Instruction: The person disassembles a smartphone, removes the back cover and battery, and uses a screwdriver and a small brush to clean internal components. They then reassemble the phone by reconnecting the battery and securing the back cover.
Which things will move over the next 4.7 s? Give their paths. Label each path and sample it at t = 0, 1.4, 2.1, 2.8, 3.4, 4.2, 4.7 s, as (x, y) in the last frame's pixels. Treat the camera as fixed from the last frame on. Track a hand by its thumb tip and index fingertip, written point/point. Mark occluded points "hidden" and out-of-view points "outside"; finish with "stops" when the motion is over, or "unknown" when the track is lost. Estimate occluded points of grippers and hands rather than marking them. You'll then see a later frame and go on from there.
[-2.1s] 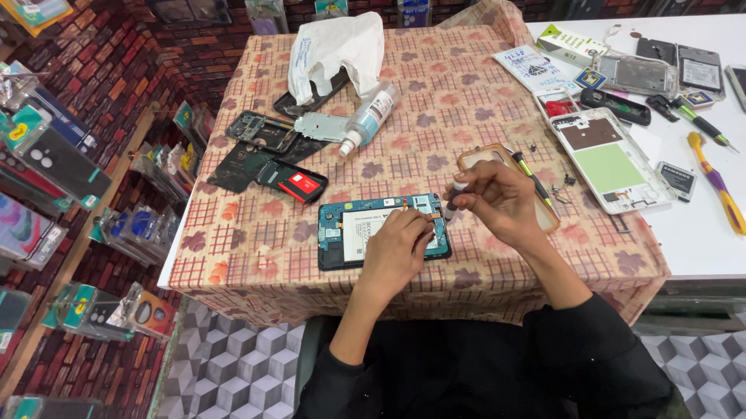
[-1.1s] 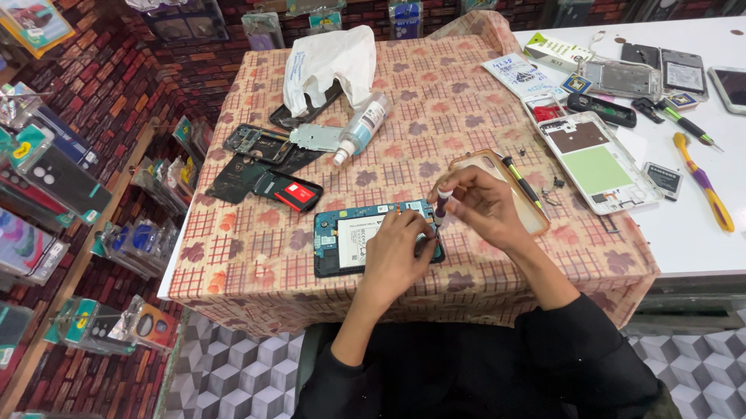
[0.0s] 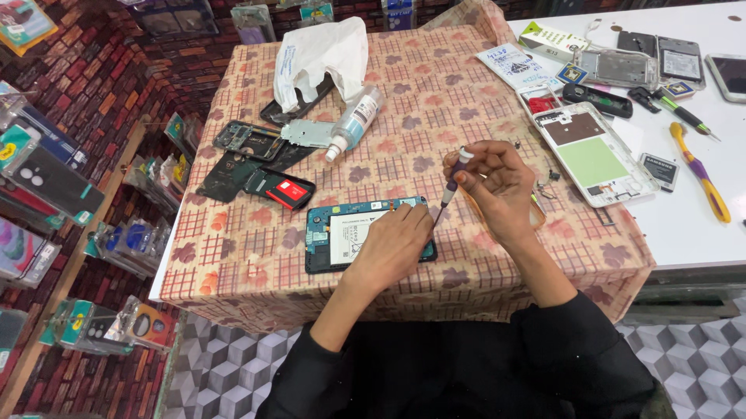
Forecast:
purple and white precision screwdriver: (450, 192) (465, 240) (476, 232) (447, 258) (437, 248) (441, 236) (428, 235)
left hand: (426, 236)/(424, 230) (420, 230)/(422, 229) (413, 227)/(420, 224) (408, 226)/(412, 223) (406, 225)/(411, 220) (407, 222)/(411, 219) (407, 223)/(409, 206)
right hand: (458, 176)/(470, 151) (464, 245)/(456, 232) (467, 233)/(471, 224) (448, 248)/(434, 241) (440, 247)/(424, 226) (452, 239)/(431, 222) (438, 228)/(428, 219)

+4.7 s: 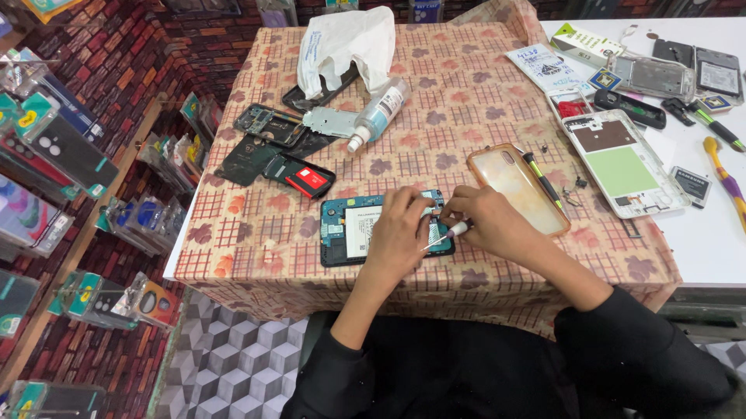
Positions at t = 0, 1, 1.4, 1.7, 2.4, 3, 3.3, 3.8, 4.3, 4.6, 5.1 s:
opened teal smartphone with white battery: (385, 228) (396, 238) stops
purple and white precision screwdriver: (448, 235) (527, 199) (527, 215) (502, 209) (489, 208) (484, 215) (474, 206) (486, 207) stops
left hand: (427, 221)/(430, 204) (447, 255)/(448, 232) (449, 260)/(457, 236) stops
right hand: (458, 228)/(448, 218) (530, 211)/(518, 201) (514, 228)/(507, 213) (494, 218)/(529, 178) (480, 218)/(509, 182) (471, 218)/(498, 189) (469, 218)/(480, 183) (492, 210)/(499, 185) (477, 207)/(486, 179) (476, 209)/(485, 183) (474, 212)/(493, 187)

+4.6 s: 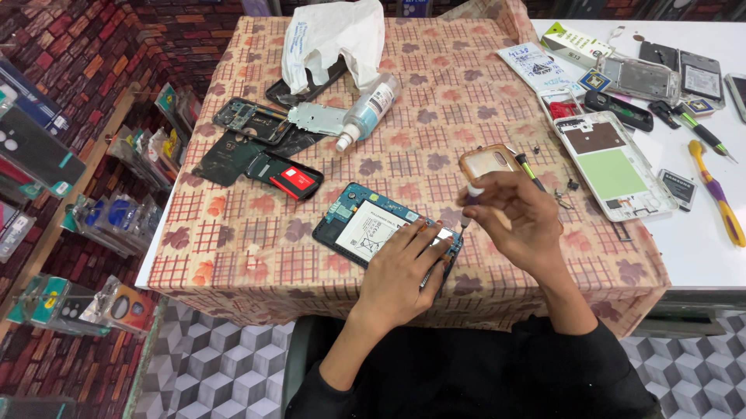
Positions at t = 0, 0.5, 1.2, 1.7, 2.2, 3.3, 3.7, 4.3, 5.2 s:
purple and white precision screwdriver: (469, 209) (473, 210) (473, 206) (475, 206) (485, 205) (548, 173) (544, 172) (549, 179) (501, 198)
left hand: (442, 265)/(447, 241) (441, 263)/(446, 239) (441, 264)/(446, 239) (441, 264)/(444, 241) (442, 264)/(446, 239) (437, 298)/(441, 268) (357, 304)/(383, 298) (415, 288)/(397, 240) (311, 284)/(355, 264)
right hand: (468, 211)/(478, 184) (467, 214)/(486, 189) (466, 227)/(481, 181) (471, 222)/(491, 183) (480, 219)/(504, 178) (540, 178)/(582, 144) (537, 180)/(577, 142) (536, 182)/(581, 155) (492, 208)/(542, 172)

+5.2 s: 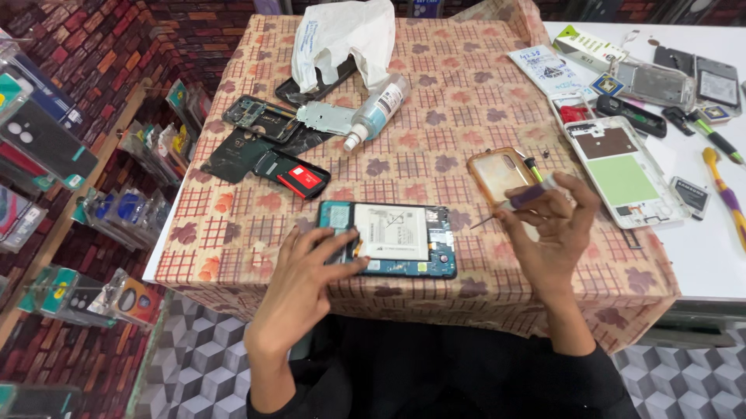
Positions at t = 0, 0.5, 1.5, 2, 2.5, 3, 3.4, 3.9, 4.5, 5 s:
purple and white precision screwdriver: (513, 203) (480, 212) (481, 212) (481, 204) (471, 200) (476, 201) (475, 199) (472, 201) (466, 199) (472, 197)
left hand: (319, 282)/(363, 263) (440, 279)/(435, 243) (441, 277)/(437, 244) (441, 275)/(437, 243) (440, 274)/(437, 242) (441, 273)/(437, 241) (441, 273)/(438, 241) (441, 273)/(437, 241) (442, 273)/(438, 239) (441, 262)/(439, 240)
right hand: (503, 212)/(556, 178) (470, 222)/(509, 185) (472, 222)/(510, 184) (471, 211)/(508, 174) (465, 214)/(483, 173) (468, 211)/(499, 177) (472, 201)/(497, 173) (466, 216)/(494, 181) (455, 218)/(480, 175) (471, 207)/(482, 166)

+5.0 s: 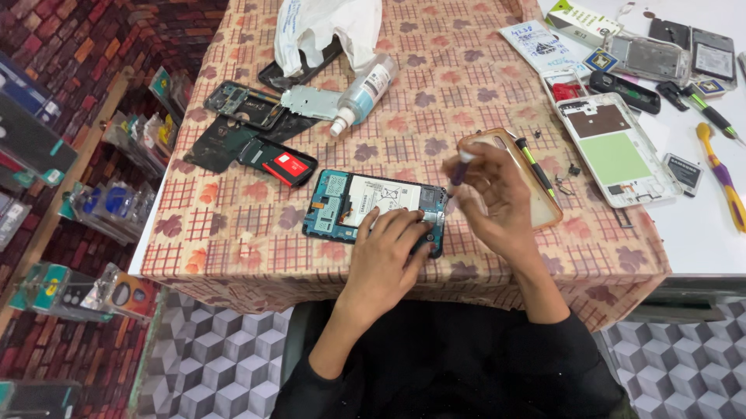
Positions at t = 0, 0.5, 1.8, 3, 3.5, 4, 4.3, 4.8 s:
purple and white precision screwdriver: (456, 180) (486, 167) (567, 163) (459, 190) (457, 190) stops
left hand: (428, 248)/(425, 225) (437, 217)/(433, 208) (502, 199)/(502, 185) (424, 256)/(424, 222) (423, 255)/(423, 222) (426, 255)/(429, 225) stops
right hand: (455, 191)/(464, 149) (487, 172)/(528, 134) (561, 164)/(624, 159) (449, 199)/(478, 170) (447, 201)/(473, 170) (443, 201)/(458, 171) (451, 195)/(464, 170) (453, 193)/(464, 162)

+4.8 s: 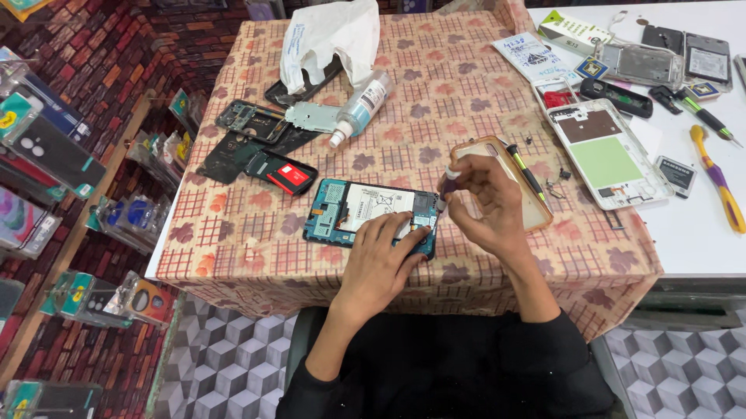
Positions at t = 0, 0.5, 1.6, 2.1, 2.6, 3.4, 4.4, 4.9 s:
left hand: (423, 256)/(426, 227) (423, 256)/(425, 228) (417, 256)/(426, 231) (426, 262)/(426, 237) (424, 260)/(429, 240) (401, 261)/(429, 242) (415, 267)/(425, 251) (414, 267)/(427, 251)
right hand: (447, 196)/(457, 166) (437, 206)/(459, 167) (431, 207)/(453, 170) (433, 208)/(447, 173) (437, 202)/(449, 166) (438, 201)/(457, 164) (452, 195)/(473, 168) (446, 200)/(467, 174)

